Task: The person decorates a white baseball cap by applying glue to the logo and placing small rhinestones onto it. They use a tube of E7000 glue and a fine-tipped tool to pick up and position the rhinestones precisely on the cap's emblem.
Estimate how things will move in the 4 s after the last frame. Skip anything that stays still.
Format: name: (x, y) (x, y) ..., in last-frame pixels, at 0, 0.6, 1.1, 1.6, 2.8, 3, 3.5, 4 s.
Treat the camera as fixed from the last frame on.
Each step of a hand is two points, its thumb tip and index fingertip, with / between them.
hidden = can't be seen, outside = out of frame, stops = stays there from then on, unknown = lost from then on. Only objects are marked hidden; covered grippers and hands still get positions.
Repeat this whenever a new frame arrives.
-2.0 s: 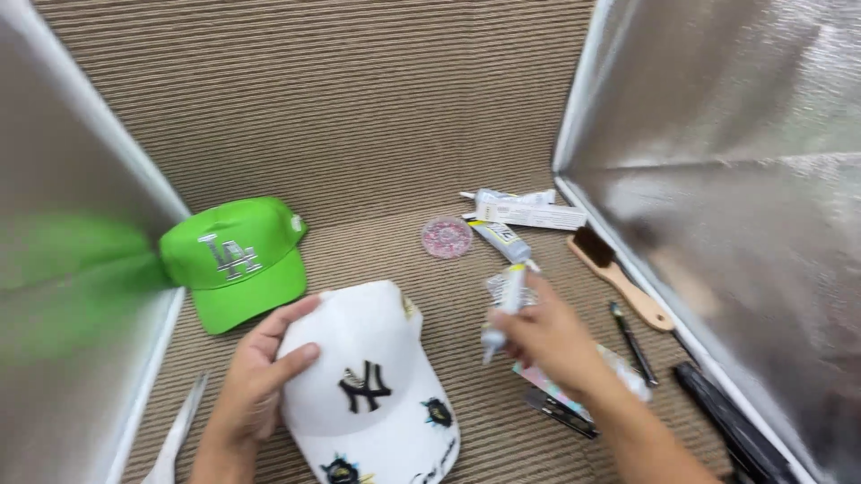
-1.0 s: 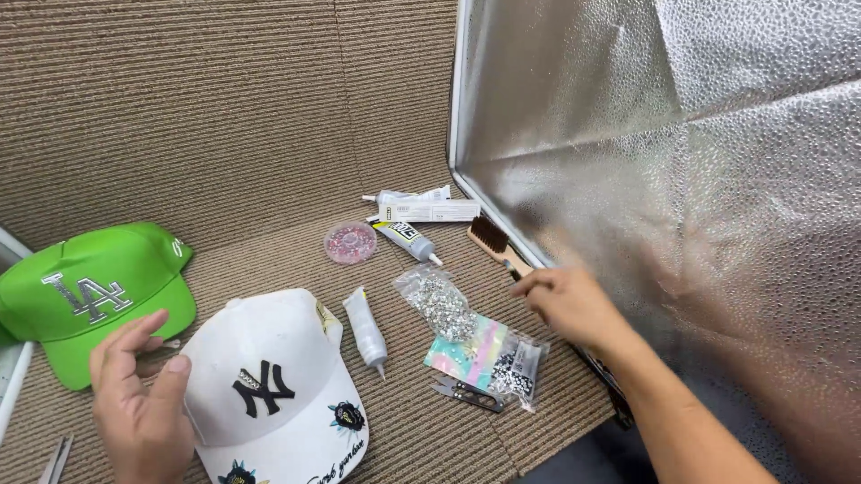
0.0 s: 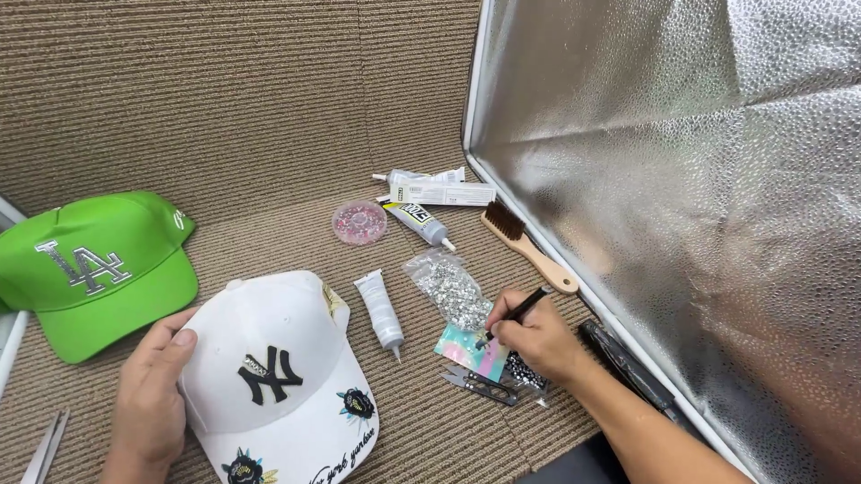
white NY baseball cap: (276, 376) (277, 377) (292, 387) (318, 375) stops
black rhinestone picker pen: (515, 315) (507, 319) (540, 297) (414, 312) (368, 337) stops
left hand: (189, 335)/(207, 314) (195, 335)/(209, 314) (204, 334)/(205, 330) (229, 330)/(226, 336) stops
right hand: (496, 329)/(493, 335) (490, 333)/(489, 339) (532, 302)/(519, 302) (408, 308)/(393, 315) (350, 340)/(342, 342) (349, 340)/(340, 342) (353, 339)/(348, 342) (346, 343)/(336, 344)

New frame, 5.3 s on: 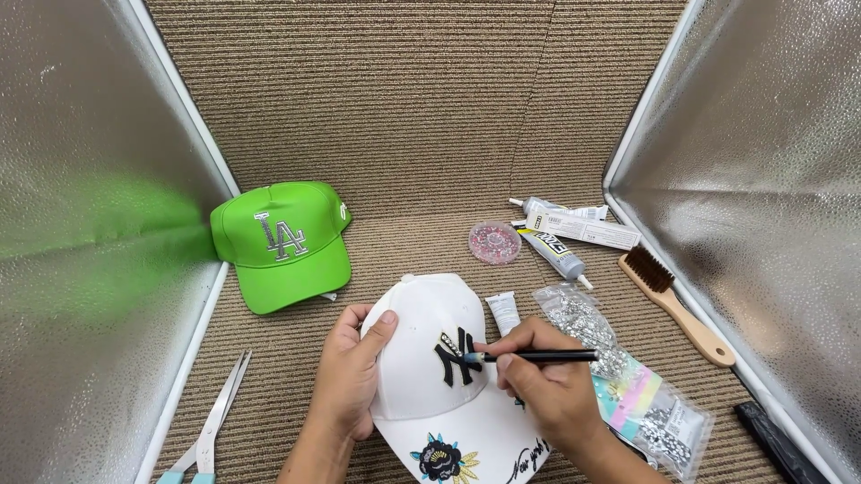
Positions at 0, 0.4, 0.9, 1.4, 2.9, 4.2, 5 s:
white NY baseball cap: (448, 372) (444, 373) (441, 376) (440, 376) (455, 381) (474, 380) (470, 382)
black rhinestone picker pen: (533, 356) (531, 338) (518, 337) (515, 339) hidden (817, 355) (641, 472)
left hand: (391, 314)/(381, 317) (396, 318)/(386, 318) (397, 318)/(388, 317) (397, 320)/(386, 318) (396, 323)/(395, 298) (448, 364)/(439, 315) (454, 358)/(436, 315)
right hand: (503, 355)/(486, 355) (487, 348)/(487, 322) (468, 361)/(481, 323) (462, 362)/(477, 321) outside/(856, 276) (767, 334)/(760, 325) (633, 452)/(587, 422)

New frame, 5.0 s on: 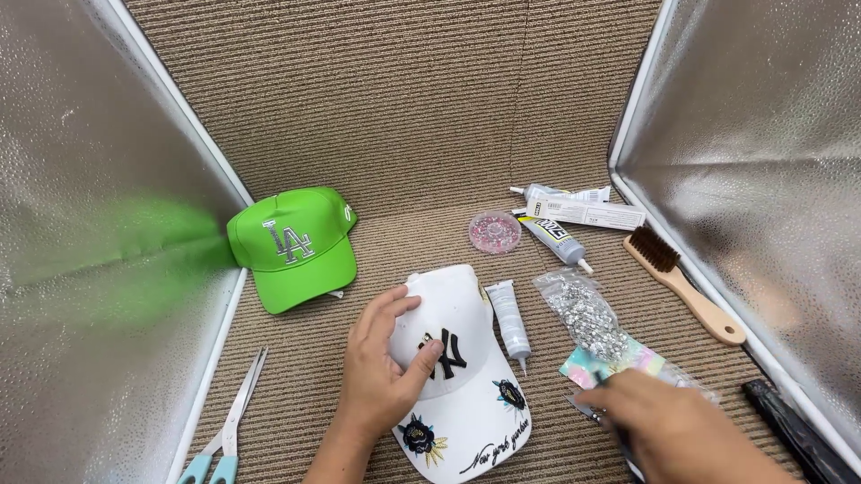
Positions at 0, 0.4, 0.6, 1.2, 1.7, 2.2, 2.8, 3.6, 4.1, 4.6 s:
white NY baseball cap: (452, 367) (436, 363) stops
E7000 glue tube: (509, 323) (509, 323) (509, 323) (509, 323) (509, 323) (509, 323) (509, 323) (523, 302) (518, 339) (510, 347)
black rhinestone picker pen: (627, 450) (568, 436) (565, 446) stops
left hand: (434, 344)/(420, 304) (337, 309)/(364, 302) (324, 311)/(347, 318) (309, 303)/(336, 310) (338, 305)/(341, 285) (335, 305)/(337, 291) (355, 309)/(356, 288) stops
right hand: (626, 432)/(578, 402) (594, 441)/(549, 413) (683, 374)/(635, 342) (487, 323)/(526, 324) (578, 276)/(567, 297) (664, 357)/(649, 350) (530, 331)/(540, 338) (508, 304)/(471, 296) (461, 360)/(460, 335) (455, 363)/(453, 338)

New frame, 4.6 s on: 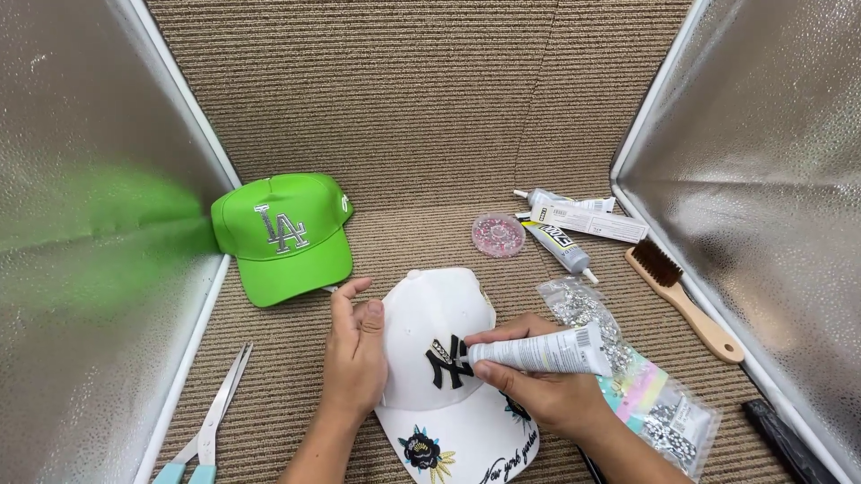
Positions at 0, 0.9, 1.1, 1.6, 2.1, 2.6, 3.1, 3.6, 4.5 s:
E7000 glue tube: (538, 352) (538, 352) (538, 352) (540, 349) (554, 337) (545, 340) (542, 345) (539, 350) (539, 352)
right hand: (478, 367)/(474, 340) (477, 365)/(474, 339) (477, 366)/(472, 340) (478, 364)/(475, 339) (494, 351)/(497, 328) (482, 356)/(483, 333) (479, 360)/(476, 336) (478, 362)/(473, 336) (477, 364)/(480, 345)

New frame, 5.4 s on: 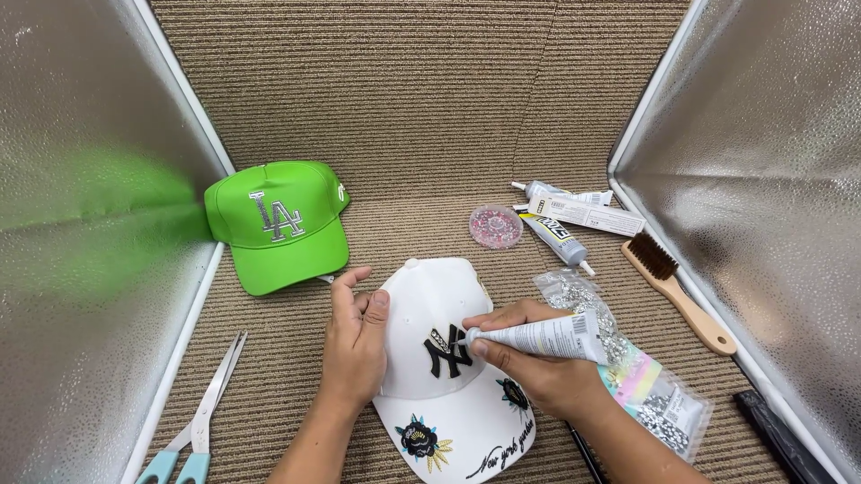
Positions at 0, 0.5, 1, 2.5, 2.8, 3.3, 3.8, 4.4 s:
E7000 glue tube: (537, 337) (538, 336) (539, 334) (535, 291) stops
left hand: (379, 292)/(371, 272) (379, 293)/(370, 271) (382, 292)/(371, 271) (361, 285)/(358, 266) (353, 283)/(349, 265) stops
right hand: (474, 348)/(485, 334) (477, 347)/(483, 330) (476, 345)/(482, 328) (644, 266)/(638, 247) (643, 422)/(595, 404) (683, 372)/(647, 373) (671, 373)/(627, 365) (653, 368)/(616, 366)

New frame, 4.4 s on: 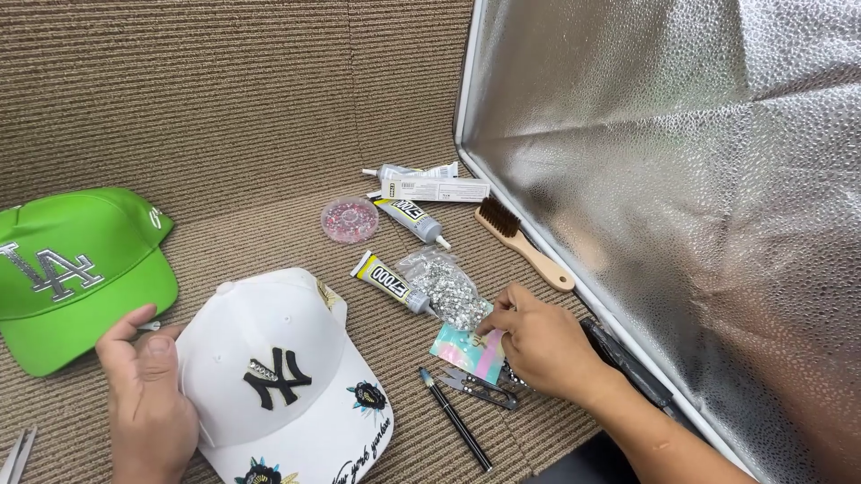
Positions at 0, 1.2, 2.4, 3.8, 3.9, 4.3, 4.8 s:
black rhinestone picker pen: (453, 418) (453, 418) (570, 285) (530, 308) (528, 309) (524, 313) (532, 308)
left hand: (155, 341)/(148, 314) (158, 338)/(152, 313) (365, 399)/(378, 357) (460, 366)/(460, 311) (459, 367)/(456, 315) (460, 370)/(461, 316) (426, 346)/(390, 280)
right hand: (508, 332)/(479, 338) (499, 326)/(469, 324) (549, 293)/(556, 287) (522, 309)/(518, 312) (522, 312)/(518, 312) (516, 317)/(512, 317) (527, 312)/(524, 312)

